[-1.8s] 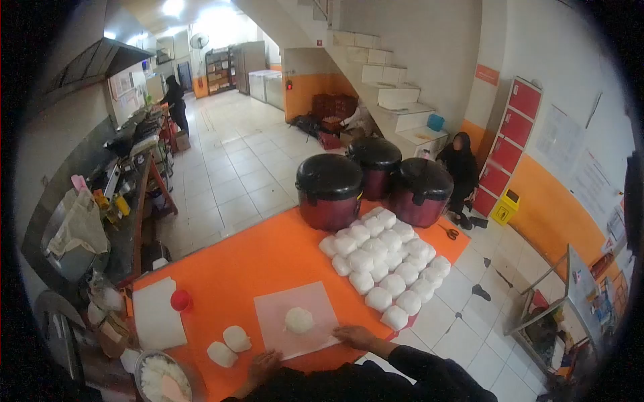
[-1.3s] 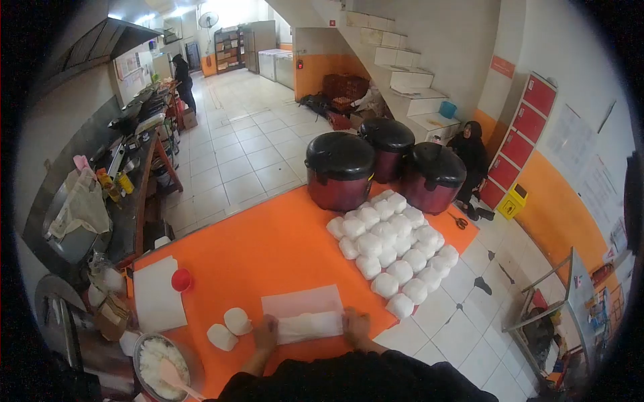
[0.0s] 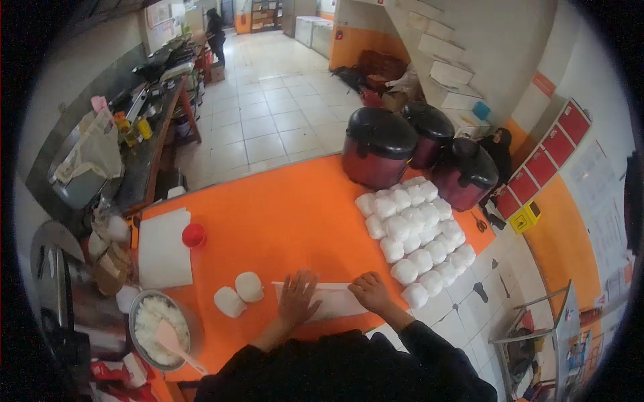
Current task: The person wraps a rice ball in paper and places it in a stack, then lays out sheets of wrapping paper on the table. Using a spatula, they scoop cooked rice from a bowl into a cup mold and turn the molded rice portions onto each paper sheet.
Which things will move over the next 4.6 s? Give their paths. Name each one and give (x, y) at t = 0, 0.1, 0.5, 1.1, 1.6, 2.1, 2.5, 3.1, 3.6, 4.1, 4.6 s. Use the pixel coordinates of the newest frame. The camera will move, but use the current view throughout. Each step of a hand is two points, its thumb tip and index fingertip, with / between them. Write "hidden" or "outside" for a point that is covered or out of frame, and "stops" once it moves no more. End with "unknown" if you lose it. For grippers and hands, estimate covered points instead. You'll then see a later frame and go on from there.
rice ball with white paper wrapper: (328, 299) (333, 303) (326, 304) (325, 303) (323, 295) (307, 292) (306, 286) (449, 230) stops
white wrapped rice ball: (250, 286) (250, 286) (250, 286) (250, 286) (250, 286) (250, 286) (250, 286) (266, 288) (362, 267) (437, 246) (435, 239)
white wrapped rice ball: (229, 301) (229, 301) (229, 301) (229, 301) (229, 301) (229, 301) (229, 301) (229, 301) (229, 301) (230, 300) (351, 281)
left hand: (320, 296)/(316, 277) (321, 295)/(321, 283) (322, 312)/(324, 302) (306, 307)/(305, 297) (322, 319)/(309, 300) (326, 315)/(310, 292) (305, 308)/(307, 279) (279, 289)/(263, 265) (361, 267)/(340, 248) (236, 296)/(213, 291) (362, 289)/(336, 260)
right hand: (355, 290)/(352, 285) (359, 294)/(357, 289) (337, 319)/(333, 299) (344, 303)/(343, 291) (334, 290)/(337, 287) (304, 287)/(302, 281) (306, 281)/(311, 265) (435, 228)/(449, 226) (362, 270)/(365, 252) (426, 241)/(436, 233) (353, 278)/(352, 268)

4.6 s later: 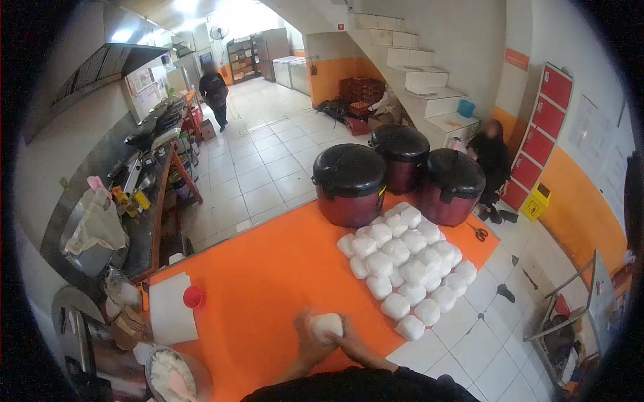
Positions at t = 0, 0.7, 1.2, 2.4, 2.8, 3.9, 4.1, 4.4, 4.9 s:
white wrapped rice ball: (327, 328) (397, 287) hidden hidden hidden hidden hidden hidden hidden
translucent wrapping paper sheet: hidden hidden hidden hidden (135, 272) (252, 292) (242, 288) (252, 304) (211, 312)
translucent wrapping paper sheet: hidden hidden hidden hidden (141, 270) (254, 288) (243, 282) (250, 296) (263, 281)
translucent wrapping paper sheet: hidden hidden hidden hidden (139, 270) (260, 289) (250, 280) (266, 294) (290, 278)
left hand: (341, 334)/(310, 310) (195, 322)/(184, 318) (200, 321)/(197, 322) unknown
right hand: (328, 325)/(331, 314) (397, 285)/(403, 276) (362, 307)/(367, 300) unknown

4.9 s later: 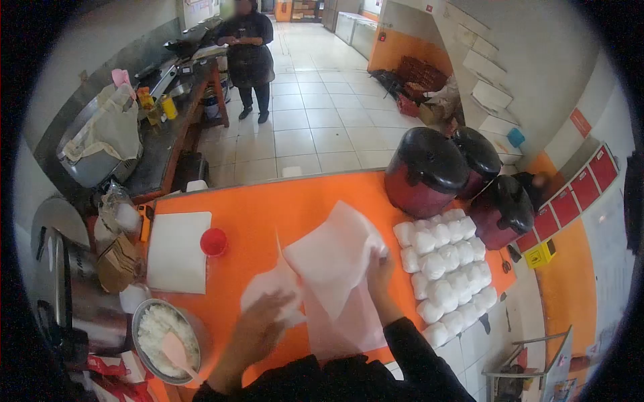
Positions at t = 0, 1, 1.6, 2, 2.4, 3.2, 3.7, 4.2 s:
translucent wrapping paper sheet: (345, 324) (345, 324) (345, 324) (345, 324) (376, 300) (376, 308) stops
translucent wrapping paper sheet: (274, 295) (254, 279) (250, 272) (286, 282) (287, 295) (288, 318) stops
translucent wrapping paper sheet: (330, 256) (302, 213) (302, 213) (302, 213) (288, 213) (262, 222) stops
translucent wrapping paper sheet: (340, 251) (355, 225) (342, 224) (353, 222) (353, 222) (340, 215) stops
left hand: (285, 316)/(287, 297) (305, 254)/(294, 236) (295, 269)/(283, 251) (312, 322)/(306, 303) (290, 257)/(282, 244) (299, 338)/(283, 314) stops
right hand: (369, 249)/(370, 248) (381, 230)/(384, 231) (383, 229)/(387, 228) (354, 267)/(362, 253) (369, 325)/(369, 315) (361, 255)/(366, 239) (278, 319)/(268, 300) (282, 290)/(278, 270)

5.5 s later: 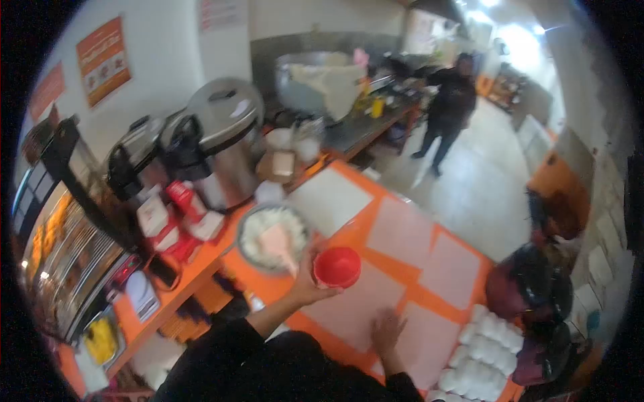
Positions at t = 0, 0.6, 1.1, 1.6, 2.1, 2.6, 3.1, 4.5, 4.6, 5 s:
red cup mold: (337, 268) (242, 225) (270, 225) (268, 223) (271, 220) (268, 226) (276, 239) (260, 221) (260, 221) (276, 234)
pink rice spatula: (280, 247) (278, 242) (300, 219) (304, 227) (272, 228) (295, 227) (272, 234) (286, 234) (296, 238) (285, 239)
left hand: (337, 282)/(315, 240) (246, 236)/(245, 200) (264, 234)/(280, 216) (270, 236)/(276, 207) (263, 229)/(283, 208) (261, 236)/(282, 213) (272, 247)/(281, 221) (257, 237)/(265, 204) (256, 236)/(267, 203) (268, 244)/(287, 218)
right hand: (372, 318)/(377, 312) (281, 255)/(291, 257) (311, 222)/(317, 221) (312, 227)/(325, 227) (280, 252)/(282, 245) (299, 237)/(303, 240) (274, 243)/(278, 248) (290, 246)/(289, 260) (300, 249)/(301, 259) (288, 247)/(295, 256)

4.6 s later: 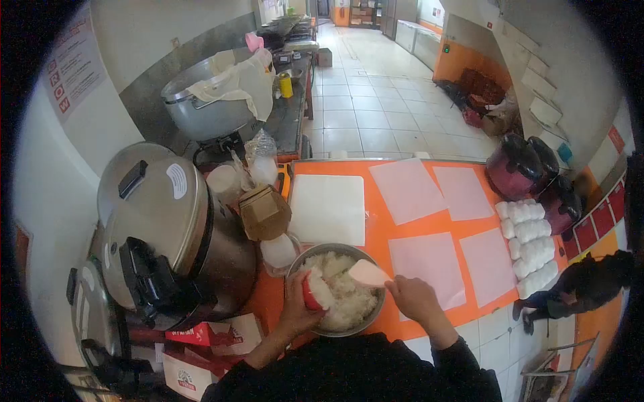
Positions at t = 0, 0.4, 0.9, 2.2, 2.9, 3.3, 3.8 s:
red cup mold: (314, 290) (332, 285) (310, 278) (319, 277) (330, 299) (332, 298) (321, 287)
pink rice spatula: (374, 276) (357, 284) (359, 271) (342, 282) (369, 301) (350, 300) (342, 293)
left hand: (326, 307)/(307, 269) (335, 301)/(330, 262) (330, 294)/(300, 258) (336, 288)/(313, 259) (332, 315)/(335, 277) (338, 313)/(331, 277) (344, 303)/(315, 266)
right hand: (389, 282)/(391, 288) (368, 289)/(378, 290) (375, 286)/(370, 288) (368, 288)/(365, 295) (384, 307)/(396, 306) (371, 318)/(376, 313) (366, 308)/(366, 311)

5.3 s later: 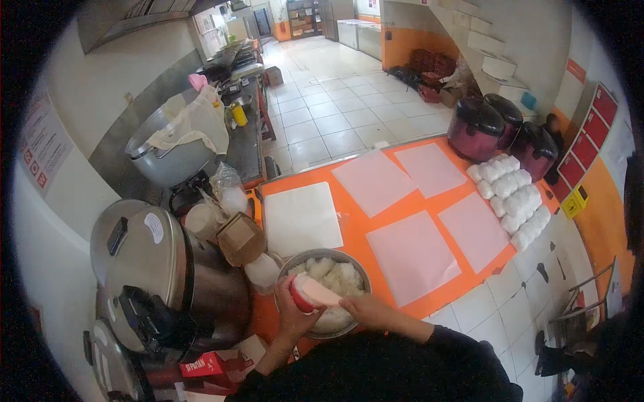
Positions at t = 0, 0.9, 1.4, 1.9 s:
red cup mold: (304, 293) (297, 293) (406, 243) (429, 249)
pink rice spatula: (324, 294) (345, 286) stops
left hand: (324, 304)/(293, 274) (319, 304)/(283, 275) (319, 287)/(316, 268) (323, 285)/(325, 267)
right hand: (342, 299)/(344, 301) (340, 278)/(339, 277) (433, 235)/(403, 224) (446, 242)/(431, 235)

